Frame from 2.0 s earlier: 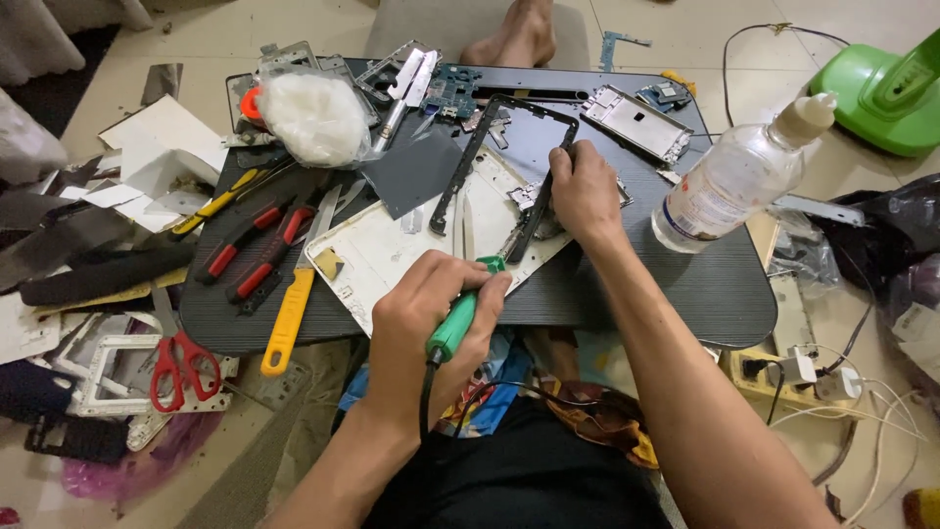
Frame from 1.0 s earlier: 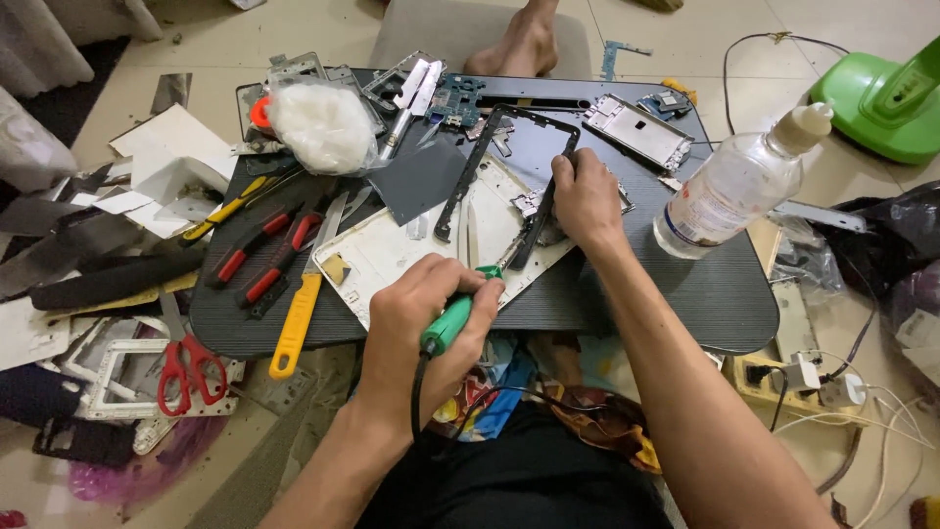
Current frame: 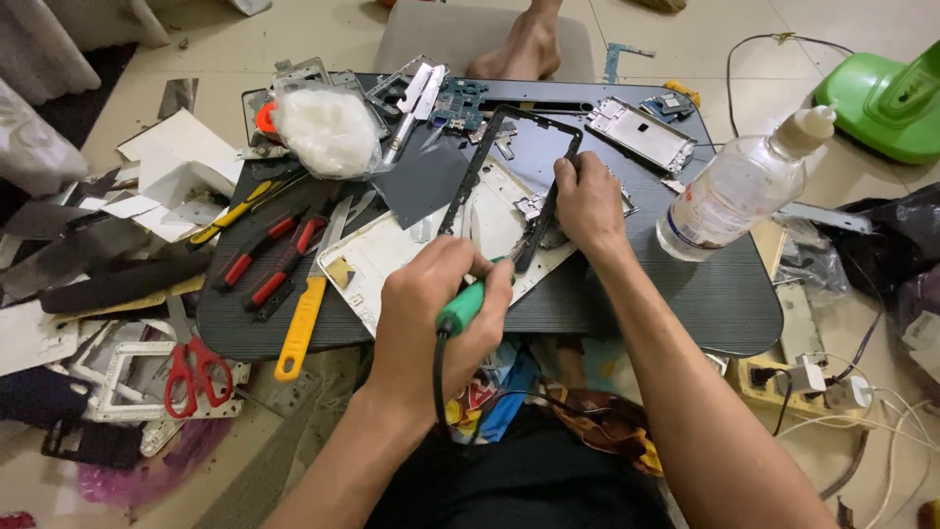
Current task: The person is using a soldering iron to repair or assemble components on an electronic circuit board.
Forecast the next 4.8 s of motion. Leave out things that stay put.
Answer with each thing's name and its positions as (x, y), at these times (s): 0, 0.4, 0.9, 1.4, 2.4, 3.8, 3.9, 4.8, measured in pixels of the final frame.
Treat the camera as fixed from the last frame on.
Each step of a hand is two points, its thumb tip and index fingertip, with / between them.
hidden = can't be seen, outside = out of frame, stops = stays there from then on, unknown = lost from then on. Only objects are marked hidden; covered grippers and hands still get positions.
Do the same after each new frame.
green soldering iron: (468, 300) (481, 306) (494, 311) (482, 303) (494, 305) (432, 272) (448, 297) (422, 269)
black plastic device frame: (513, 176) (510, 177) (513, 174) (512, 174) (514, 167) (513, 171) (512, 170) (520, 155)
left hand: (504, 273)/(486, 291) (508, 248)/(493, 296) (523, 258)/(507, 297) (510, 249)/(497, 294) (525, 269)/(509, 297) (409, 237)/(430, 262) (464, 260)/(468, 277) (385, 238)/(413, 260)

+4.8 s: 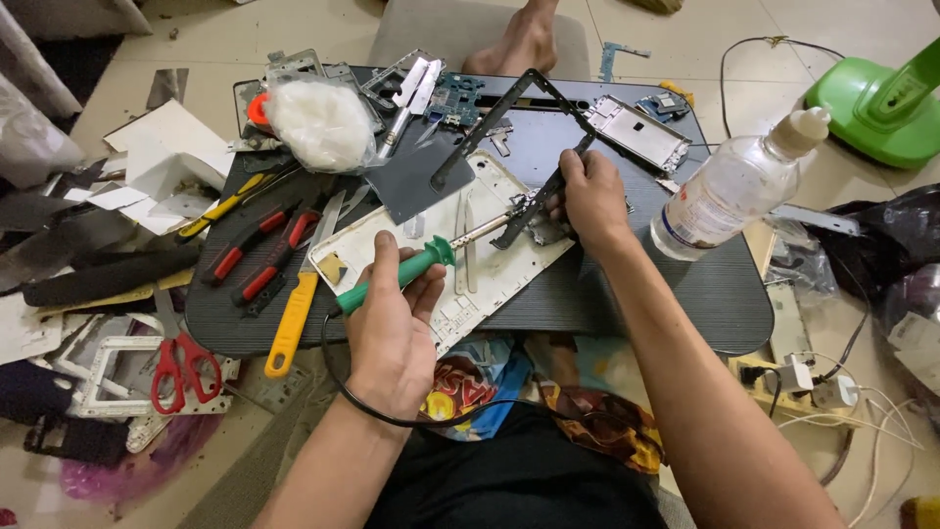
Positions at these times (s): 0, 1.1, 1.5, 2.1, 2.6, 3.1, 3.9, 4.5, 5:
green soldering iron: (416, 266) (454, 316) (455, 309) (463, 287) (466, 284) (482, 312) (471, 319) (469, 292) (454, 293)
black plastic device frame: (517, 153) (511, 169) stops
left hand: (379, 234)/(407, 256) (497, 290)/(481, 291) (496, 281)/(483, 294) (502, 256)/(481, 275) (503, 256)/(482, 275) (510, 273)/(495, 296) (501, 284)/(484, 303) (500, 260)/(483, 278) (488, 253)/(481, 272)

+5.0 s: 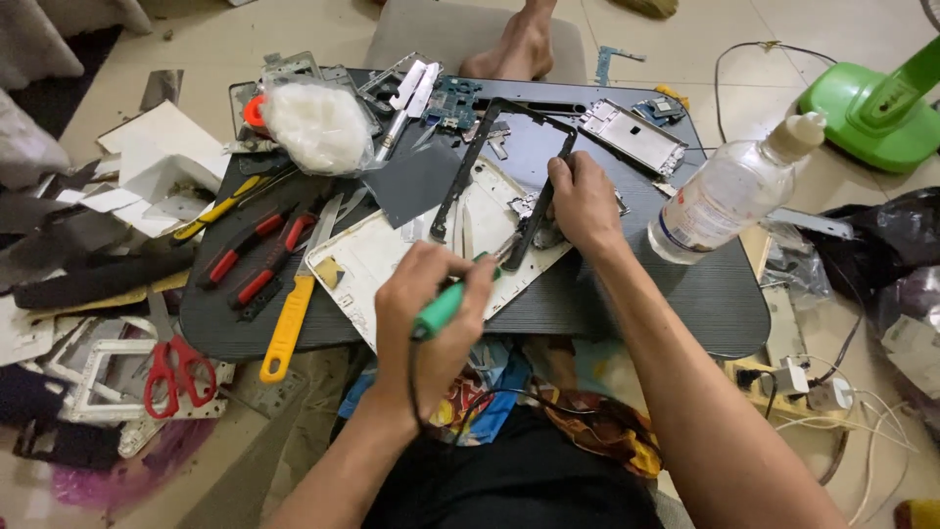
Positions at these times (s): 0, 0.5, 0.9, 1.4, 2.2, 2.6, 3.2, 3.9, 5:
green soldering iron: (452, 298) (435, 315) (449, 307) (459, 294) (433, 303) (445, 285) (446, 286) (453, 296) (449, 294)
left hand: (487, 258)/(480, 277) (468, 265)/(461, 295) (492, 261)/(477, 292) (499, 251)/(483, 286) (469, 272)/(449, 285) (489, 275)/(454, 268) (481, 259)/(461, 263) (489, 271)/(474, 271) (483, 266)/(468, 265)
right hand: (555, 163)/(552, 179) (553, 164)/(553, 181) (556, 166)/(554, 181) (554, 165)/(552, 181) (561, 160)/(555, 177) (564, 146)/(563, 163) (551, 161)/(567, 164) (560, 157)/(570, 151) (552, 162)/(571, 155)

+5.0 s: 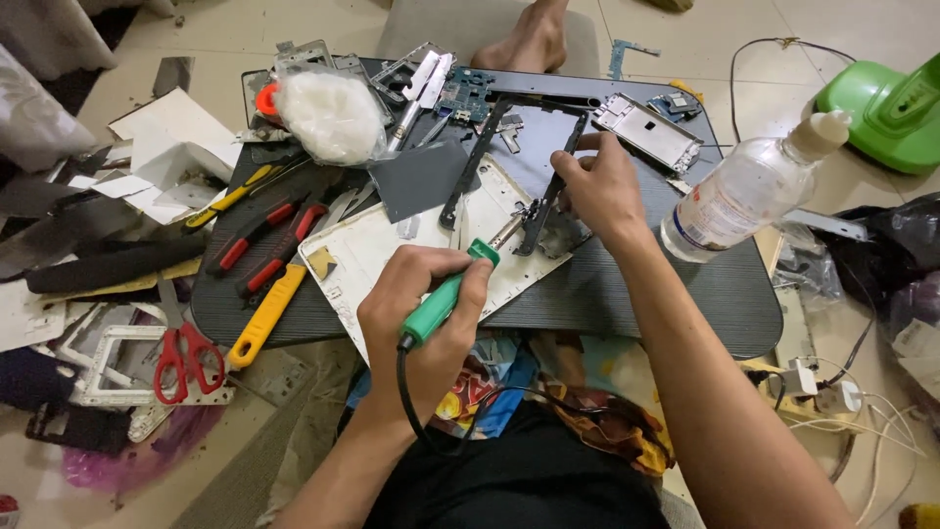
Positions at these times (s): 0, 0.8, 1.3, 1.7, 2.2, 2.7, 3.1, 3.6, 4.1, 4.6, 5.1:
green soldering iron: (454, 287) (456, 289) (457, 288) (462, 289) (459, 290) (459, 290) (464, 293) (462, 292) (469, 307) (495, 308) (513, 296)
left hand: (488, 258)/(473, 257) (490, 262)/(475, 261) (488, 262)/(476, 264) (496, 263)/(480, 264) (492, 265)/(480, 265) (492, 263)/(480, 265) (493, 264)/(484, 266) (498, 265)/(486, 266) (515, 276)/(497, 286) (527, 281)/(519, 292) (538, 271)/(526, 283)
right hand: (560, 155)/(579, 147) (555, 163)/(562, 167) (558, 164)/(564, 167) (558, 163)/(564, 165) (558, 163)/(564, 166) (558, 164)/(565, 167) (557, 165)/(563, 168) (557, 164)/(563, 166) (556, 165)/(565, 167) stops

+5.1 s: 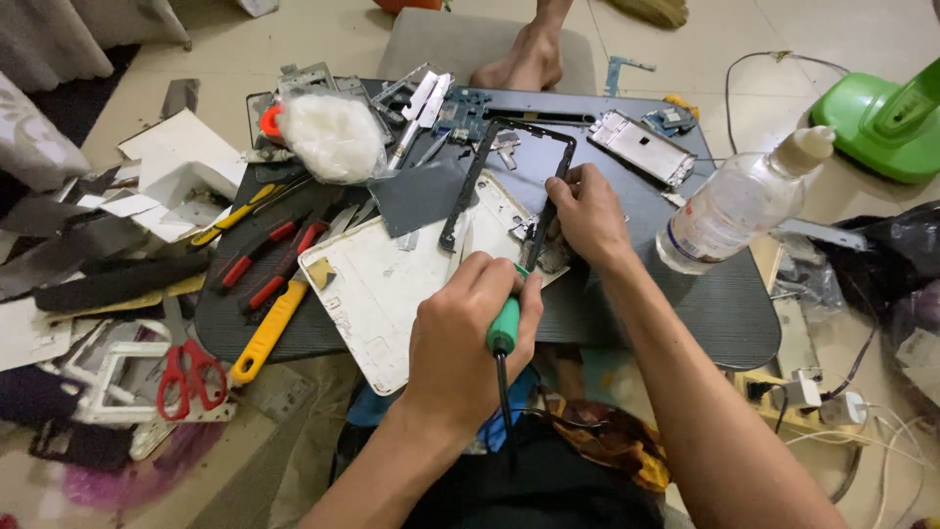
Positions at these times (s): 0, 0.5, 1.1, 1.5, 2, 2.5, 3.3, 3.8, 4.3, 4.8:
green soldering iron: (508, 313) (480, 321) (472, 318) (477, 320) (483, 311) (485, 304) (492, 300) stops
left hand: (531, 288)/(520, 300) (514, 292)/(505, 301) (504, 286)/(494, 301) (505, 285)/(490, 310) (512, 279)/(494, 300) (512, 275)/(495, 295) (518, 272)/(501, 290) stops

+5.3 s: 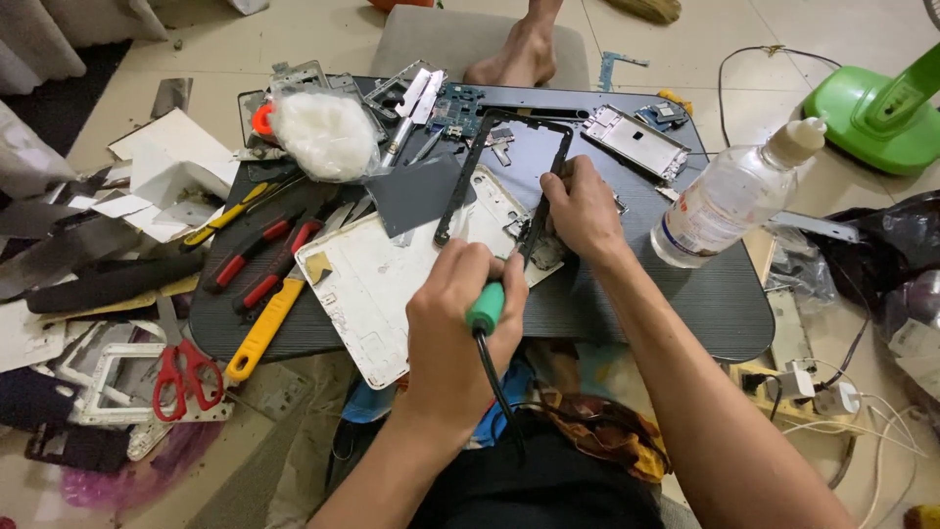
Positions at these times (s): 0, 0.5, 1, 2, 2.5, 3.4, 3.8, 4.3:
green soldering iron: (489, 303) (494, 335) (447, 309) (426, 253) (482, 332) (431, 294) (443, 305) (449, 312)
left hand: (517, 256)/(507, 292) (521, 309)/(507, 326) (469, 276)/(465, 291) (423, 221)/(431, 249) (511, 350)/(495, 322) (443, 298)/(435, 270) (457, 308)/(453, 281) (467, 312)/(471, 287)

